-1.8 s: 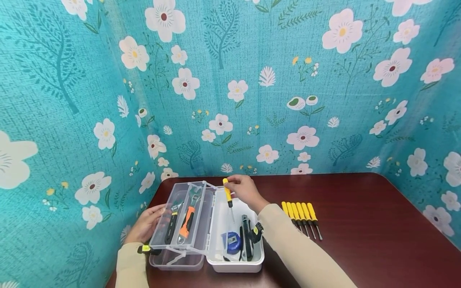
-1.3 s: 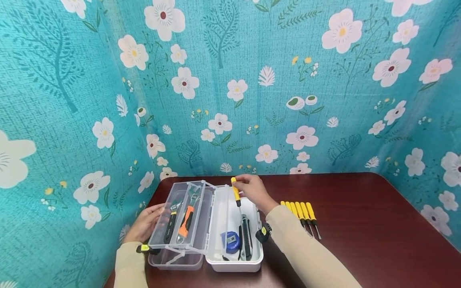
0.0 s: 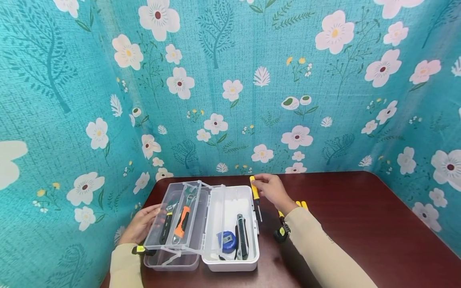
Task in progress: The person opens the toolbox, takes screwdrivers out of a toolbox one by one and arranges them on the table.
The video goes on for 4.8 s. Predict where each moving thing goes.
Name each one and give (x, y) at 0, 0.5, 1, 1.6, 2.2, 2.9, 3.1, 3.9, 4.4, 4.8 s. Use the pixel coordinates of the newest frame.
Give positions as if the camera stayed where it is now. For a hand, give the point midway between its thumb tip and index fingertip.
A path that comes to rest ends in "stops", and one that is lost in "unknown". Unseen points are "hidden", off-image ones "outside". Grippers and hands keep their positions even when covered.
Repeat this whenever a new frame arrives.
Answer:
yellow-handled screwdriver: (256, 198) (263, 200) (270, 202) (280, 205) (290, 208) (301, 212) (304, 213) (309, 211) (313, 214) (314, 215)
right hand: (256, 180) (263, 182) (270, 184) (281, 187) (288, 190) (301, 193) (303, 194) (308, 193) (311, 196) (313, 198)

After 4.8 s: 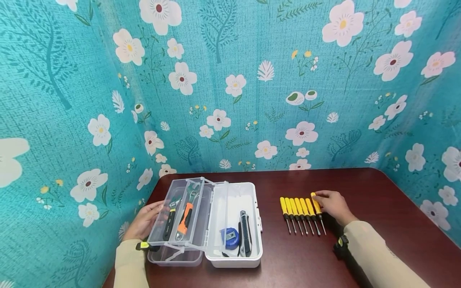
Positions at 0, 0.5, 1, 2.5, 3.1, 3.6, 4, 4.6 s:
left hand: (170, 204) (170, 204) (169, 204) (170, 204) (170, 204) (169, 204) (165, 205) (159, 219)
right hand: (318, 196) (319, 197) (320, 199) (320, 203) (322, 203) (322, 203) (325, 202) (313, 198)

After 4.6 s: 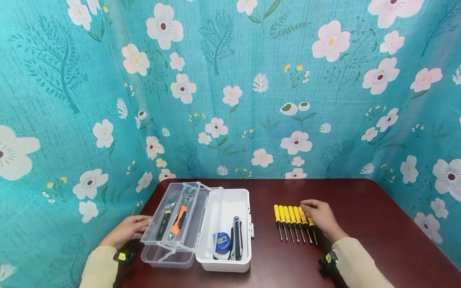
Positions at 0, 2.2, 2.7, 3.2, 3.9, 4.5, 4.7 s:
right hand: (305, 205) (254, 216) stops

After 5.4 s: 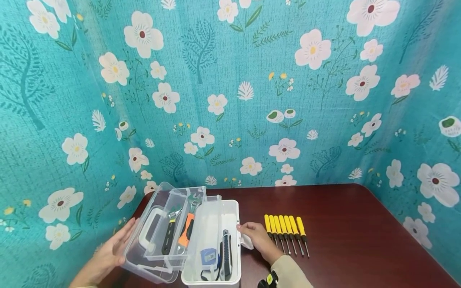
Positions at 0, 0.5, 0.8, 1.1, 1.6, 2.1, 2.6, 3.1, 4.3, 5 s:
white toolbox with clear lid: (187, 238) (188, 238) (188, 238) (188, 238) (189, 237) (191, 237) (193, 236) (196, 237) (207, 238) (208, 239)
left hand: (135, 233) (139, 234) (138, 236) (140, 239) (145, 236) (149, 232) (158, 228) (165, 227) (194, 231) (210, 237)
right hand: (242, 230) (241, 230) (241, 231) (242, 230) (245, 229) (249, 232) (251, 236) stops

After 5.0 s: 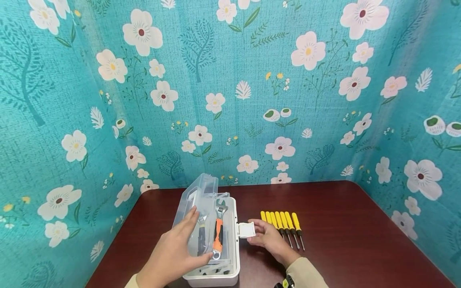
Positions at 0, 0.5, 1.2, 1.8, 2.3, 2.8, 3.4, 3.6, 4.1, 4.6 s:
left hand: (211, 232) (221, 238) (229, 243) (237, 249) (240, 253) (241, 256) stops
right hand: (252, 230) (252, 231) (252, 230) (251, 227) (253, 216) (250, 218) (245, 217) (245, 217) (240, 218) (240, 221)

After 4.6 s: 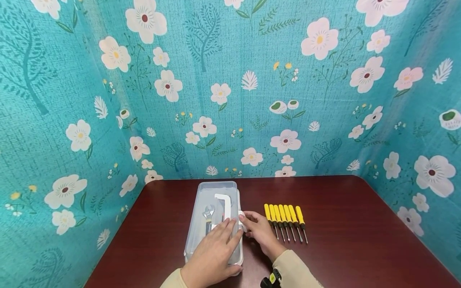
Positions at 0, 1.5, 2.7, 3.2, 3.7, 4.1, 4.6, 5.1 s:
left hand: (246, 250) (247, 248) (199, 243) (201, 243) (196, 242) (187, 241) (184, 252) (189, 253)
right hand: (244, 215) (242, 220) (237, 182) (233, 181) (237, 183) (243, 187) (240, 181) (240, 184)

